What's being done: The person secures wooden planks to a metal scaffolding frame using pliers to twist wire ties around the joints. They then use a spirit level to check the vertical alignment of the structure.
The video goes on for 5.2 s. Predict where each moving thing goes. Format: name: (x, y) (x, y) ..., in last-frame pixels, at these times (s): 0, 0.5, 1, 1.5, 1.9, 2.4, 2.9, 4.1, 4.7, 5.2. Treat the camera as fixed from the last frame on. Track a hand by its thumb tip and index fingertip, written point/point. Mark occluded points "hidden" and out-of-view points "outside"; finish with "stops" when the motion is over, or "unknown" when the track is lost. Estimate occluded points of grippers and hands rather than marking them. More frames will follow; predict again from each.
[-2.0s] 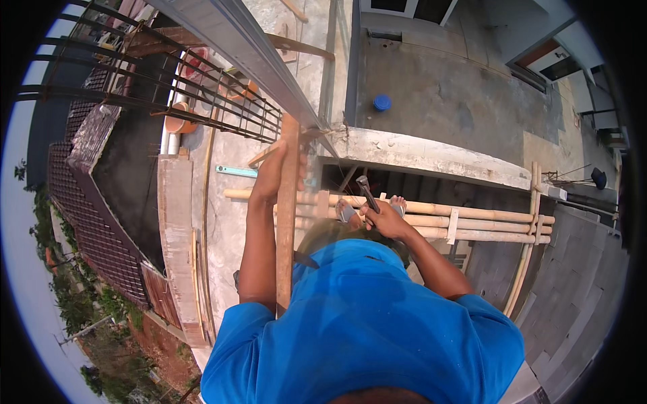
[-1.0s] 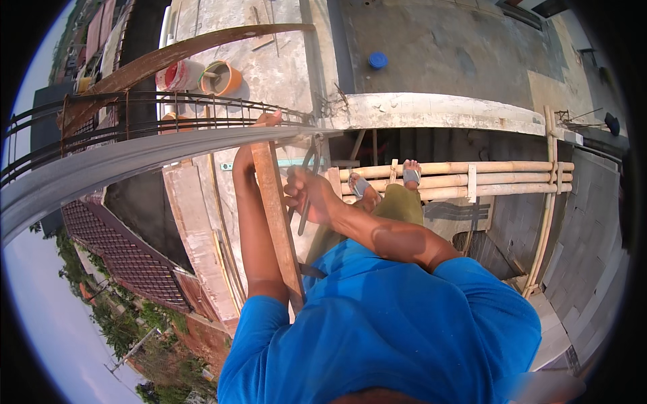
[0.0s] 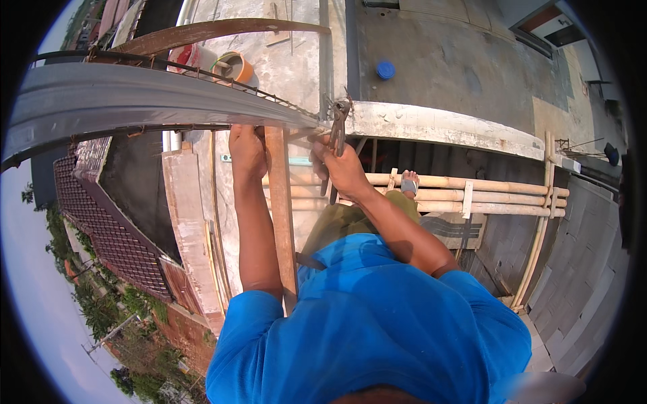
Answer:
pincer pliers with black and orange handles: (336, 141) (332, 141) (338, 138) (337, 130) (331, 134) (282, 136) (301, 132) (332, 164) (364, 183) (366, 164)
left hand: (251, 112)/(263, 108) (263, 130)/(274, 125) (276, 131)/(272, 122) (288, 143)/(274, 126) (293, 148)/(280, 136) (288, 151)/(285, 135) (293, 140)/(290, 129) (305, 144)/(299, 117) (288, 143)/(295, 129) (283, 139)/(293, 129)
right hand: (315, 145)/(310, 148) (307, 144)/(306, 139) (310, 149)/(316, 142) (299, 134)/(309, 133) (303, 146)/(312, 148) (300, 149)/(296, 134) (324, 144)/(316, 129) (317, 183)/(311, 157) (370, 210)/(379, 194) (393, 187)/(385, 180)

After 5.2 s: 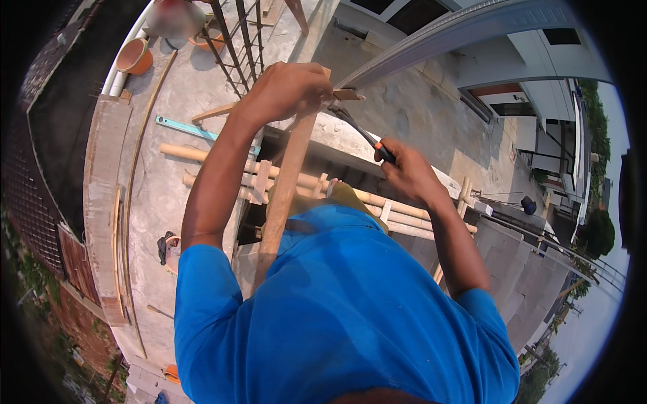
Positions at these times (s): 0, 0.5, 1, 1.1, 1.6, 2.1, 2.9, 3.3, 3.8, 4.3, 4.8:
pincer pliers with black and orange handles: (372, 141) (377, 115) (376, 111) (375, 111) (372, 102) (365, 99) (365, 102) (360, 96) (368, 137) (385, 121) (384, 111)
left hand: (308, 95)/(326, 90) (315, 90)/(330, 87) (324, 90)/(329, 86) (324, 90)/(328, 80) (321, 86)/(313, 61) (322, 104)/(311, 66) (324, 107)/(315, 62) (325, 104)/(313, 58) (360, 135)/(369, 102) (390, 120)/(386, 114) (392, 124)/(403, 101)
right hand: (391, 165)/(384, 158) (391, 133)/(396, 125) (381, 129)/(395, 129) (381, 127)/(397, 125) (388, 124)/(395, 110) (396, 120)/(395, 111) (370, 111)/(399, 121) (364, 107)/(396, 117) (367, 122)/(369, 144) (398, 153)/(406, 129) (402, 119)/(413, 143)

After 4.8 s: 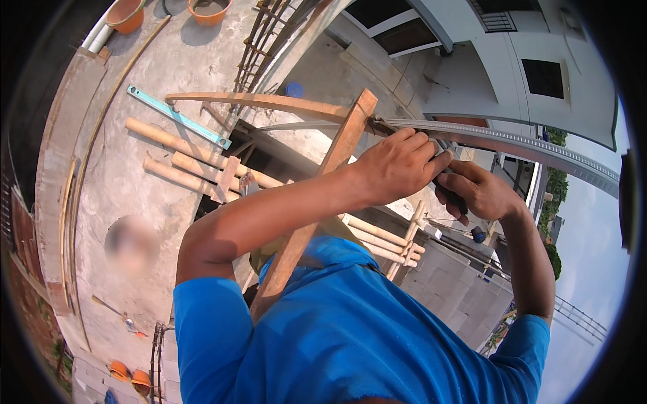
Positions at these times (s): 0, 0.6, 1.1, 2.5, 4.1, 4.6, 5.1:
pincer pliers with black and orange handles: (425, 160) (415, 155) (411, 150) (399, 170) (383, 59) (417, 80) (400, 74)
left hand: (426, 172)/(442, 154) (322, 127)/(332, 96) (349, 121)/(354, 107) (322, 135)/(322, 111) (400, 61)/(383, 50) (422, 92)/(408, 84) (416, 77)/(404, 51)
right hand: (444, 175)/(444, 196) (438, 174)/(440, 201) (431, 167)/(432, 202) (407, 216)/(402, 188) (389, 10)/(396, 22) (477, 25)/(450, 39) (435, 41)/(436, 36)

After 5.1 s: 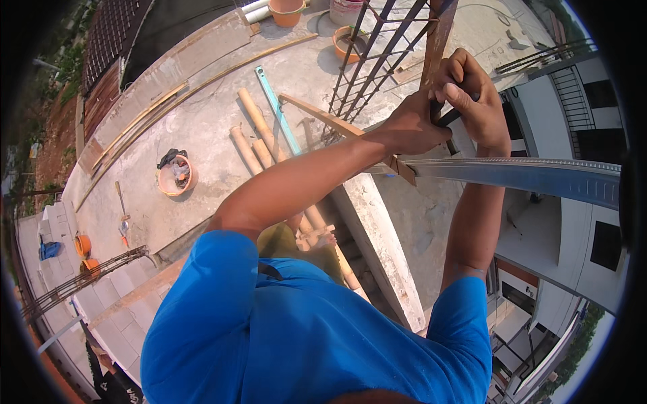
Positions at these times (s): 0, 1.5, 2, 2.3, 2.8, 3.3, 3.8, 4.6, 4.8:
pincer pliers with black and orange handles: (430, 119) (435, 115) (436, 114) (458, 141) (433, 123) (449, 129) (444, 124) (435, 118) (424, 119)
left hand: (450, 137)/(449, 115) (454, 126)/(441, 120) (450, 128)/(439, 120) (458, 152)/(447, 143) (446, 130)/(444, 124) (472, 141)/(462, 124) (476, 150)/(460, 138) (444, 125)/(450, 125) (422, 90)/(446, 84)
right hand: (447, 81)/(459, 87) (476, 49)/(463, 60) (471, 59)/(461, 66) (518, 125)/(503, 121) (462, 58)/(472, 68) (498, 89)/(479, 79) (533, 82)/(498, 109) (496, 79)/(471, 94) (525, 96)/(497, 104)

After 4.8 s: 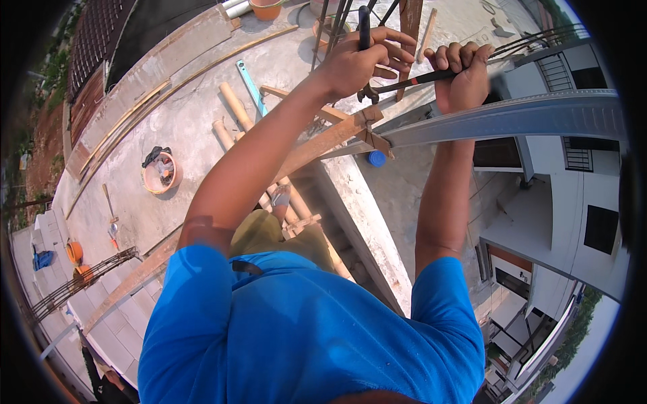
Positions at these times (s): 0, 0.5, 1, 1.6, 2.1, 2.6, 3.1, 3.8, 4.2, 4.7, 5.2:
pincer pliers with black and orange handles: (389, 83) (511, 126) (410, 249) (365, 257) (333, 203) (297, 156) (291, 159) (284, 122) (284, 124) (291, 138) hidden
short piece of thin tie wire: hidden hidden hidden hidden hidden hidden hidden (242, 103) (257, 120) (272, 141) (297, 148)
left hand: (382, 53)/(409, 46) (404, 57)/(391, 35) (303, 156)/(300, 129) (349, 268)/(354, 235) (312, 203)/(311, 197) (292, 152)/(296, 146) (253, 115)/(251, 114) (235, 104)/(236, 104) (241, 124)/(244, 123) (267, 136)/(268, 137) (297, 151)/(291, 147)
right hand: (495, 49)/(465, 61) (602, 163)/(573, 154) (485, 233)/(465, 242) (408, 221)/(392, 234) (357, 194)/(342, 195) (301, 166)/(303, 160) (290, 168)/(291, 169) (283, 133)/(286, 124) (284, 131)/(285, 125) (278, 149)/(277, 141) (299, 153)/(299, 147)

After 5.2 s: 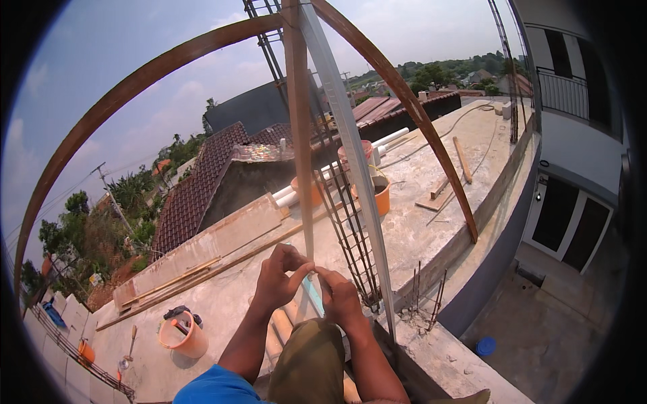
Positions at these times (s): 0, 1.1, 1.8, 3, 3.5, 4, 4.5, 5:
short piece of thin tie wire: (312, 265) (335, 161) (316, 133) (288, 73) (279, 55) (292, 75) (295, 72) (311, 88)
left hand: (310, 266)/(298, 257) (270, 34)/(276, 22) (308, 97)/(317, 124) (267, 36)/(277, 41) (265, 28)/(273, 27) (264, 29)/(272, 39) (260, 14)/(265, 22) (294, 41)/(290, 59)
right hand: (322, 281)/(317, 267) (380, 165)/(349, 186) (333, 134)/(324, 141) (323, 102)/(322, 105) (297, 80)/(302, 88) (316, 122)/(314, 132) (329, 122)/(321, 125) (319, 127)/(306, 135)

